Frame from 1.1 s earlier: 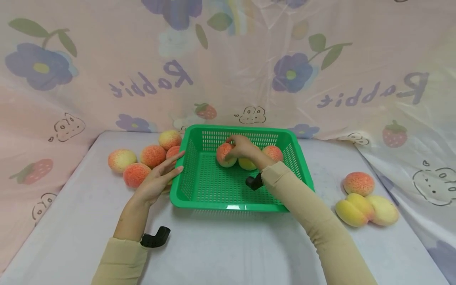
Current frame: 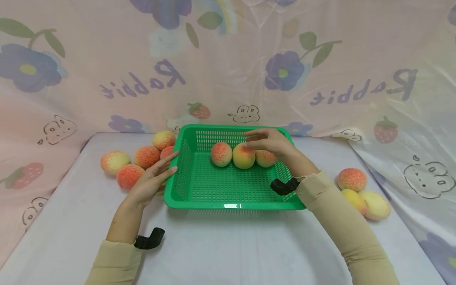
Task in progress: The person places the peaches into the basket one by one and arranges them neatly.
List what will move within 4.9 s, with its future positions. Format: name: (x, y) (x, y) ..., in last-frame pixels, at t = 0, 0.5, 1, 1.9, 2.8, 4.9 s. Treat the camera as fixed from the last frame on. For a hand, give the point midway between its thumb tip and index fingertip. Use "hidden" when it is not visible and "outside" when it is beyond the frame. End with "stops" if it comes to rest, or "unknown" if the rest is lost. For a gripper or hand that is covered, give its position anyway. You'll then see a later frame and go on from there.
right hand: (246, 140) (263, 145) (283, 150) (316, 165) (354, 174) unknown

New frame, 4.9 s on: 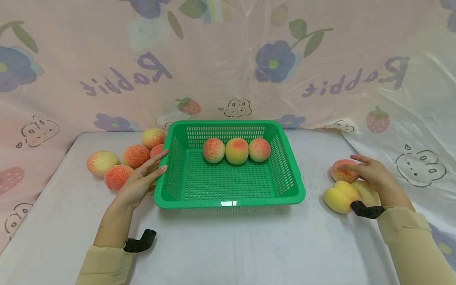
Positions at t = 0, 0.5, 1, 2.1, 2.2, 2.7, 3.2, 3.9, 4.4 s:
red-orange speckled peach: hidden (344, 171) (344, 169) (326, 153) (323, 152) (310, 145) (291, 137) (252, 134) (235, 132)

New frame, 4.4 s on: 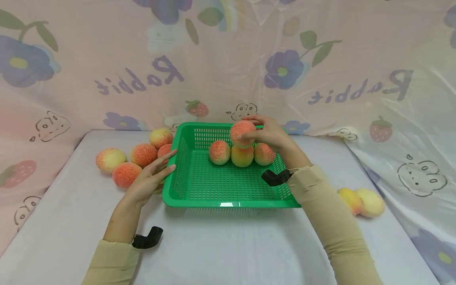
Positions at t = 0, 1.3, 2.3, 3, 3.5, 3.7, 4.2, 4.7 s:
red-orange speckled peach: (243, 135) (205, 136) (198, 147) (197, 152) stops
right hand: (242, 127) (204, 129) (194, 142) (197, 145) (199, 144) (202, 140) (217, 138) (233, 140)

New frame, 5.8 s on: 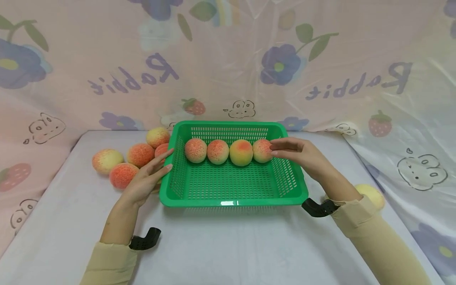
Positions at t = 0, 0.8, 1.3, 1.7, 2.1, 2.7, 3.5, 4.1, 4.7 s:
yellow peach with red tip: (341, 199) (341, 199) (341, 199) (341, 199) (341, 199) (341, 199) (344, 199) (336, 196) (330, 181)
right hand: (275, 149) (305, 161) (326, 171) (336, 176) (346, 181) (348, 184) (341, 191) (338, 186) (337, 171)

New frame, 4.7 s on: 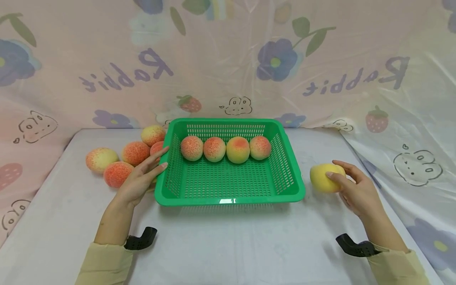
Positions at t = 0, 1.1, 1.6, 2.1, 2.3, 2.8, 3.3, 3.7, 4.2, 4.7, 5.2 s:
yellow peach with red tip: (327, 178) (292, 158) (278, 154) (262, 152) (253, 150) (230, 150) (213, 157) (204, 166) (199, 174) (196, 175) (194, 174)
right hand: (333, 168) (294, 146) (280, 142) (261, 140) (252, 139) (227, 140) (206, 151) (197, 162) (192, 170) stops

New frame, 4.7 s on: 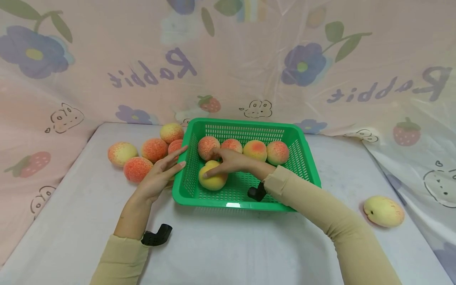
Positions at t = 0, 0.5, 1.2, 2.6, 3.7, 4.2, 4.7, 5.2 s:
right hand: (207, 169) (208, 172) (213, 173) (209, 165) (222, 156) (239, 154) (265, 159) (294, 166)

